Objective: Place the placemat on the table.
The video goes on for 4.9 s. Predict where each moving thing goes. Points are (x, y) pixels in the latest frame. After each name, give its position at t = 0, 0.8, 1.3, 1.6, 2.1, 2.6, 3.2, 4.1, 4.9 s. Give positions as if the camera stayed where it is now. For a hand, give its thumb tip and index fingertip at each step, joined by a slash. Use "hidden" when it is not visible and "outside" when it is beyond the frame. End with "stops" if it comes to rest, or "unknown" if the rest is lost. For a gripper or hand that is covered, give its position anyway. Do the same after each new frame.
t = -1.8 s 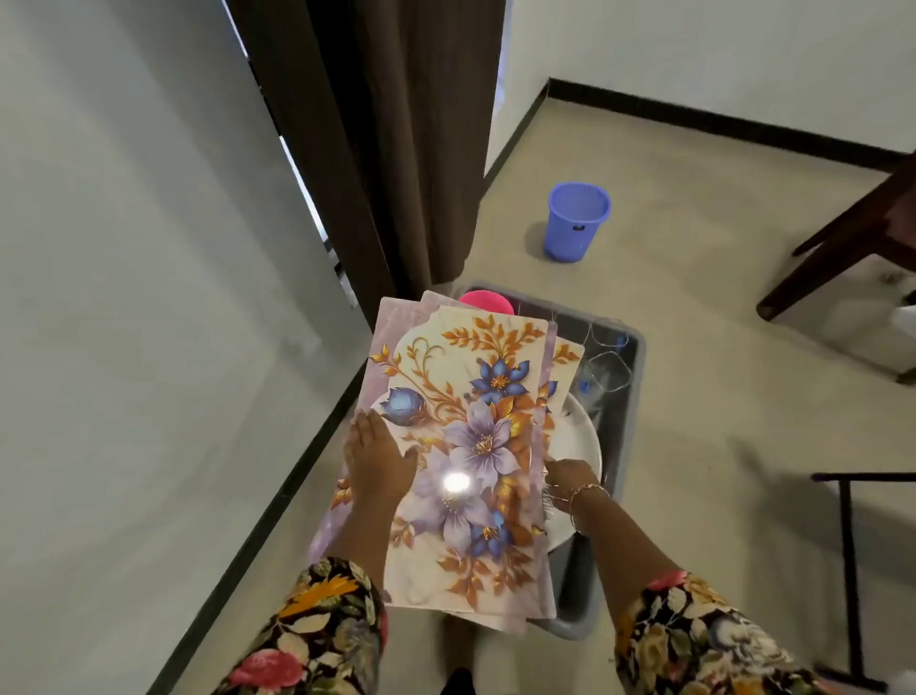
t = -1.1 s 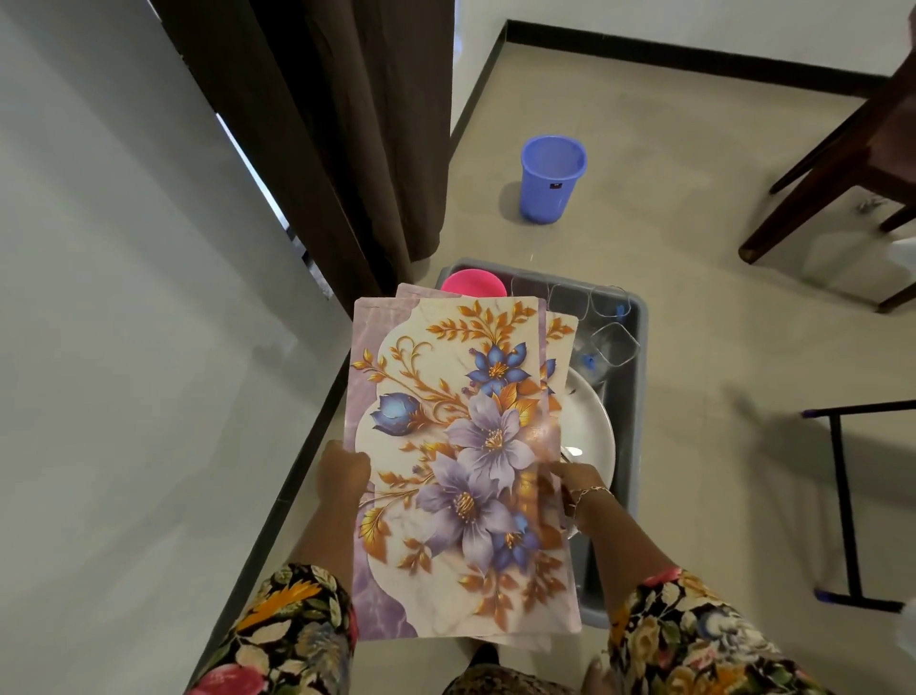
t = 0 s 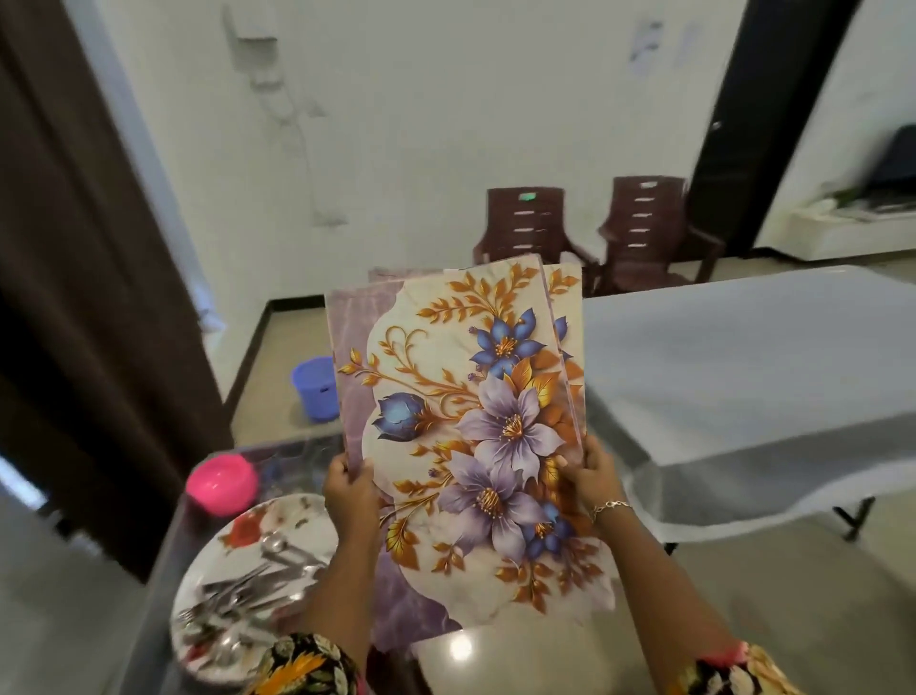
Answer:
floral placemat: (461, 441) (692, 284) (696, 307) (717, 322) (706, 356) (690, 389) (700, 390) (878, 370) outside
left hand: (367, 465)/(368, 458) (615, 294)/(622, 280) (616, 309)/(617, 309) (629, 295)/(627, 298) (620, 364)/(622, 363) (608, 396)/(605, 397) (612, 387)/(586, 383) (754, 372)/(752, 362) (869, 345)/(862, 340)
right hand: (555, 462)/(557, 438) (773, 328)/(778, 317) (754, 350)/(761, 339) (773, 359)/(782, 346) (731, 403)/(736, 397) (728, 425)/(729, 433) (753, 428)/(749, 430) outside outside

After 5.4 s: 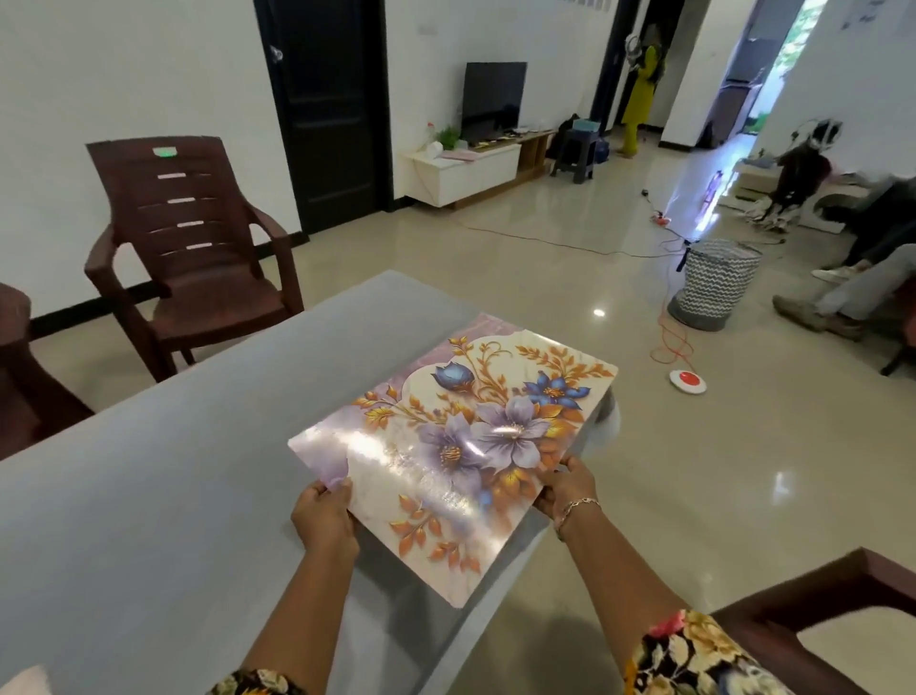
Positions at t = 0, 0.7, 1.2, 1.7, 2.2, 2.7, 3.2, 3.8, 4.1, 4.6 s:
floral placemat: (465, 434) (430, 463) (415, 475) (419, 468) (408, 480) (403, 485) (407, 484) (424, 451) stops
floral placemat: (26, 682) (26, 682) (26, 682) (26, 682) (26, 682) (26, 682) (26, 682) (26, 682) outside outside
left hand: (353, 487)/(347, 482) (375, 506)/(359, 507) (356, 522)/(321, 531) (482, 523)/(396, 508) (452, 544)/(389, 538) (443, 552)/(388, 543) (443, 553)/(389, 548) outside outside outside
right hand: (533, 476)/(541, 455) (573, 410)/(571, 408) (555, 397)/(564, 410) (554, 437)/(511, 419) (541, 451)/(507, 434) (523, 458)/(522, 463) (523, 459)/(518, 458) (386, 586)/(373, 588) outside outside

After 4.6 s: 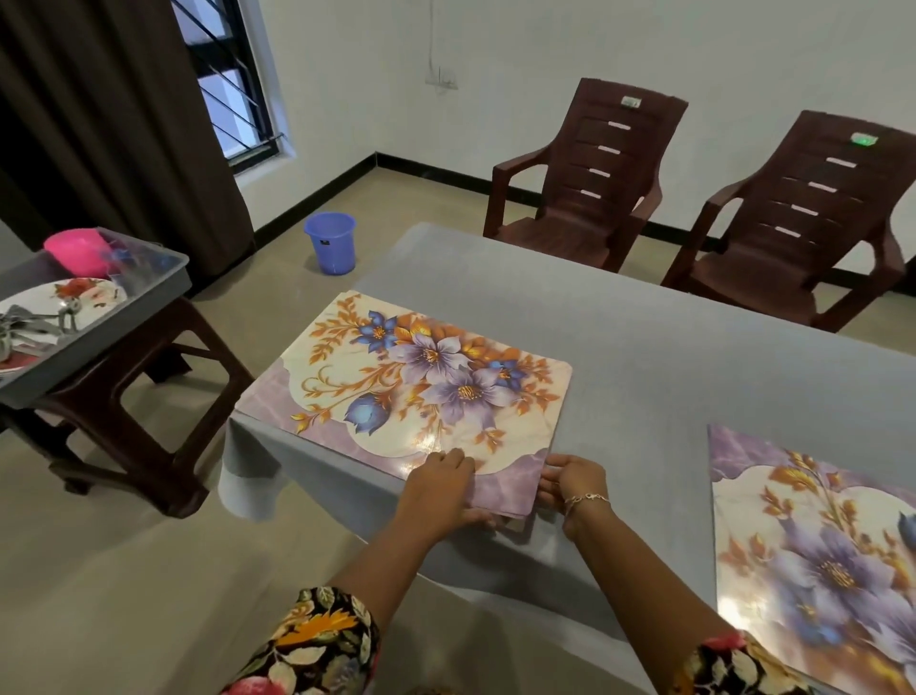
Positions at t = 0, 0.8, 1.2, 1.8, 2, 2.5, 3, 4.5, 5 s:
floral placemat: (412, 397) (405, 391) (404, 391) (395, 390) (391, 388) (385, 382) (339, 266) (173, 87) (335, 107)
left hand: (493, 506)/(476, 454) (474, 462)/(472, 459) (471, 454)/(468, 457) (468, 452)/(466, 451) (469, 452)/(467, 451) (470, 478)/(472, 457) (327, 393)/(273, 386) (221, 208)/(228, 199) (343, 184)/(352, 174)
right hand: (557, 470)/(537, 465) (549, 463)/(533, 443) (542, 454)/(544, 449) (528, 445)/(546, 436) (517, 457)/(534, 448) (519, 421)/(515, 429) (493, 402)/(495, 370) (327, 255)/(346, 244) (387, 215)/(416, 220)

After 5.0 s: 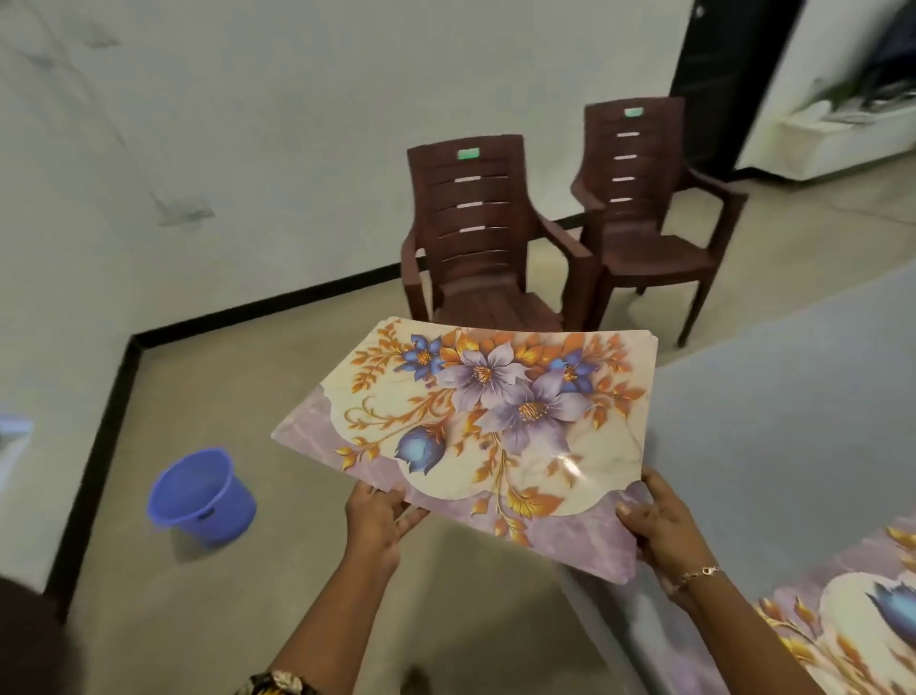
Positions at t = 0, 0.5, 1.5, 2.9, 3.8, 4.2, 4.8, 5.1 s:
floral placemat: (479, 427) (480, 301) (718, 284) (741, 257) (912, 223) outside outside outside
floral placemat: hidden hidden hidden (643, 260) outside stops
left hand: (401, 489)/(395, 462) (432, 346)/(437, 331) (681, 323)/(701, 323) (723, 337)/(715, 325) (867, 261)/(871, 253) outside outside outside
right hand: (600, 500)/(612, 464) (563, 410)/(582, 395) (663, 435)/(692, 452) (650, 408)/(643, 407) (836, 377)/(828, 378) (882, 336)/(881, 335) (905, 264)/outside (892, 268)/(908, 295)

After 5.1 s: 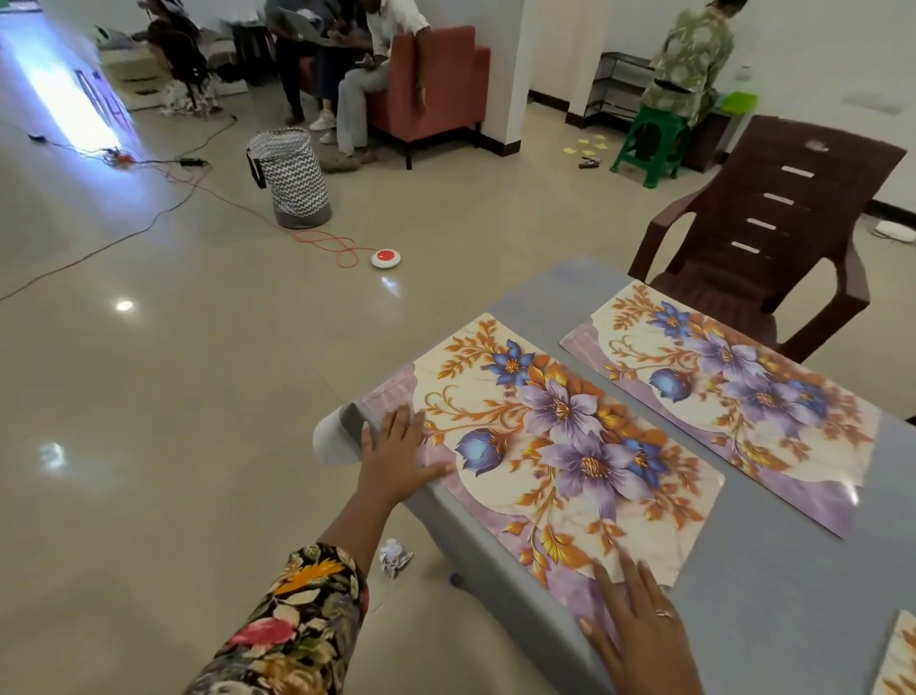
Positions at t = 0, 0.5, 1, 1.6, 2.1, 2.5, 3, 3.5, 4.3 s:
floral placemat: (541, 459) (535, 468) (533, 468) (542, 474) (555, 481) (653, 551) outside stops
floral placemat: (899, 656) (899, 656) (899, 656) (899, 656) (899, 656) outside outside outside outside
left hand: (455, 463)/(420, 404) (446, 462)/(417, 405) (445, 462)/(415, 406) (445, 462)/(415, 407) (482, 465)/(452, 412) (778, 681)/(714, 601) outside outside outside
right hand: (582, 596)/(600, 569) (575, 610)/(592, 595) (572, 612)/(593, 591) (582, 609)/(594, 586) (629, 622)/(628, 602) outside outside outside outside

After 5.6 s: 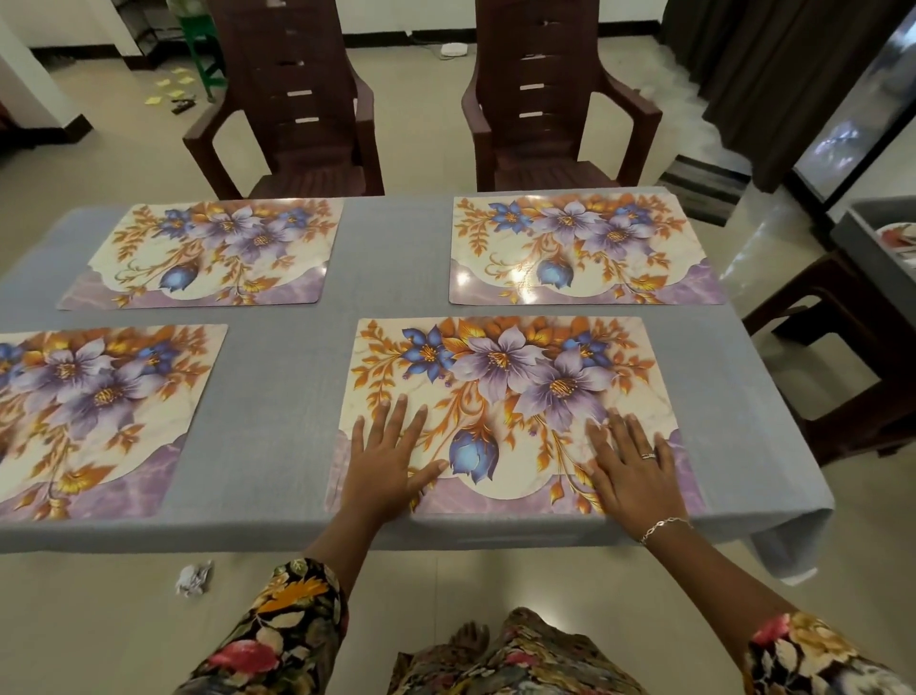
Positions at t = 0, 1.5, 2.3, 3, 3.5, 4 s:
floral placemat: (508, 411) (535, 367) stops
floral placemat: (580, 249) (580, 249) (580, 249) (592, 253) (589, 262) (568, 265)
left hand: (440, 450)/(420, 413) (804, 312)/(748, 289) (704, 169)/(664, 202) (604, 179)/(580, 214) (598, 215)/(594, 251) (608, 185)/(620, 253)
right hand: (592, 448)/(600, 435) outside (768, 165)/(746, 166) (627, 136)/(598, 153) (571, 181)/(548, 196) (555, 205)/(535, 236)

